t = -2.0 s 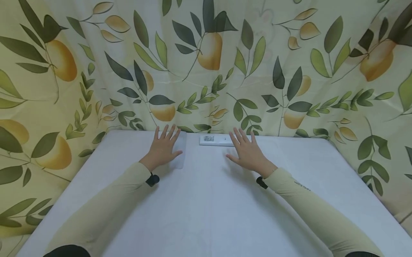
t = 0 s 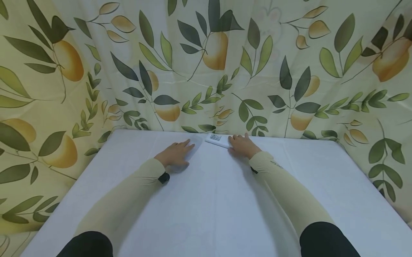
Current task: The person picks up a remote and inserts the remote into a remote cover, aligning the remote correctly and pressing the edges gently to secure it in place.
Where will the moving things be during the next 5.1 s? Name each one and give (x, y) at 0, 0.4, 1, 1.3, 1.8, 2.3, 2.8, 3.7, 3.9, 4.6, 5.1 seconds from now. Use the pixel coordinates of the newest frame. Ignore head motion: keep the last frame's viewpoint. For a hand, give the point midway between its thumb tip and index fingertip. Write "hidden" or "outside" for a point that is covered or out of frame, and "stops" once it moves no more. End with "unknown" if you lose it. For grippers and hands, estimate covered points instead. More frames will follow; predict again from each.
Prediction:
white remote control: (227, 143) (226, 143) (235, 145) (241, 148) (242, 147) (234, 163) (229, 163) (229, 167) stops
translucent remote cover: (189, 149) (189, 150) (190, 151) (191, 154) (194, 160) (196, 168) (197, 168) (199, 169) (201, 169) stops
left hand: (199, 153) (194, 154) (196, 152) (197, 154) (201, 157) (205, 166) (204, 167) (208, 165) (211, 163) (209, 164) (210, 160)
right hand: (237, 144) (237, 144) (248, 148) (255, 150) (257, 149) (247, 161) (242, 161) (242, 165) stops

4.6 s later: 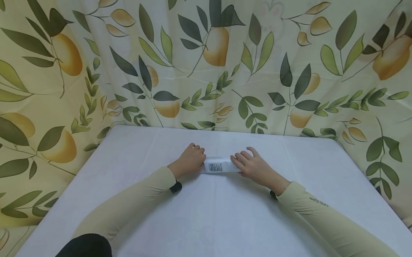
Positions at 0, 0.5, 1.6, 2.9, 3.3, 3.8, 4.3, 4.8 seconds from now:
white remote control: (230, 166) (229, 165) (222, 163) (223, 156) (225, 151) (225, 139) (220, 137) (215, 136)
translucent remote cover: (203, 166) (202, 165) (201, 163) (201, 152) (200, 143) (197, 121) (195, 113) (192, 110)
left hand: (209, 160) (210, 157) (213, 159) (215, 153) (212, 143) (209, 141) (209, 137) (206, 135)
right hand: (242, 165) (240, 165) (232, 164) (235, 158) (243, 155) (241, 147) (232, 146) (229, 148)

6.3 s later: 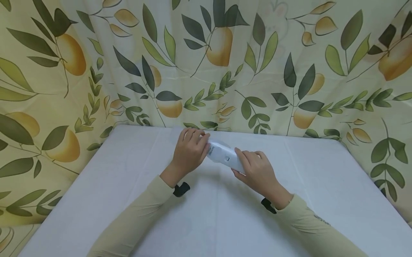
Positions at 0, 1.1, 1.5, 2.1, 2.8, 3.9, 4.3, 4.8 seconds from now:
white remote control: (225, 156) (224, 160) (222, 161) (222, 162) (222, 162) (230, 149) (229, 146) (225, 155)
translucent remote cover: (201, 146) (197, 152) (197, 156) (197, 157) (199, 158) (207, 142) (208, 138) (206, 150)
left hand: (215, 139) (219, 147) (219, 151) (222, 152) (223, 151) (221, 149) (223, 153) (224, 160)
right hand: (241, 160) (240, 164) (239, 164) (239, 165) (239, 163) (248, 153) (248, 152) (242, 157)

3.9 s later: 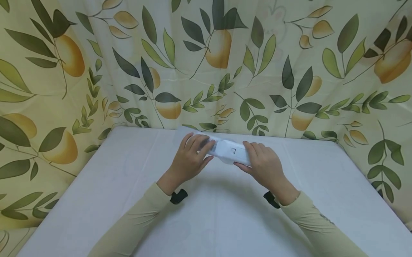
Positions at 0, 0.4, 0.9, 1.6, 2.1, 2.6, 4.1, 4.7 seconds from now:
white remote control: (229, 150) (229, 147) (225, 156) (220, 160) (218, 166) (218, 169) (223, 155) (221, 157)
translucent remote cover: (206, 143) (207, 139) (205, 151) (205, 156) (205, 164) (207, 167) (212, 151) (211, 154)
left hand: (220, 150) (222, 155) (224, 161) (222, 161) (216, 156) (218, 159) (217, 147) (214, 149)
right hand: (247, 154) (247, 153) (241, 159) (235, 161) (235, 166) (234, 172) (240, 158) (241, 161)

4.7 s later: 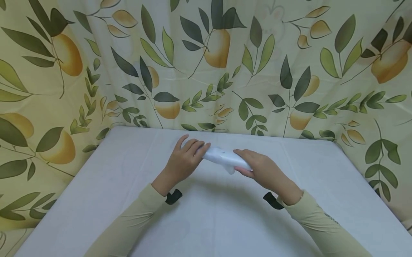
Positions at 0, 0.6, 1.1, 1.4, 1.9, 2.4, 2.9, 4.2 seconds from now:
white remote control: (220, 156) (217, 159) (221, 162) (221, 160) (223, 150) (222, 143) (220, 143) (216, 159)
translucent remote cover: (210, 153) (209, 157) (213, 160) (213, 158) (214, 145) (213, 136) (211, 135) (209, 155)
left hand: (213, 149) (211, 153) (215, 161) (217, 159) (211, 144) (222, 154) stops

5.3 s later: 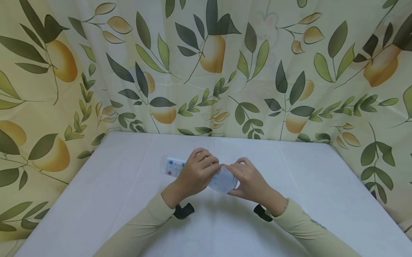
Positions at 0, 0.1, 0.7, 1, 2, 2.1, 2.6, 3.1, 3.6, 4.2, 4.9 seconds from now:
white remote control: (203, 174) (203, 175) (216, 153) (216, 154) (215, 158) (216, 158) (217, 161) (214, 166) (213, 169) (213, 156) (219, 142)
translucent remote cover: (199, 173) (199, 173) (211, 150) (211, 151) (212, 156) (213, 156) (213, 160) (211, 165) (210, 167) (209, 154) (215, 138)
left hand: (227, 168) (227, 167) (216, 164) (220, 164) (214, 156) (215, 156) (215, 160) (216, 163) (217, 165) (213, 149) (220, 160)
right hand: (230, 179) (229, 178) (236, 164) (236, 163) (236, 166) (239, 164) (245, 159) (241, 165) (239, 176) (239, 166) (240, 159)

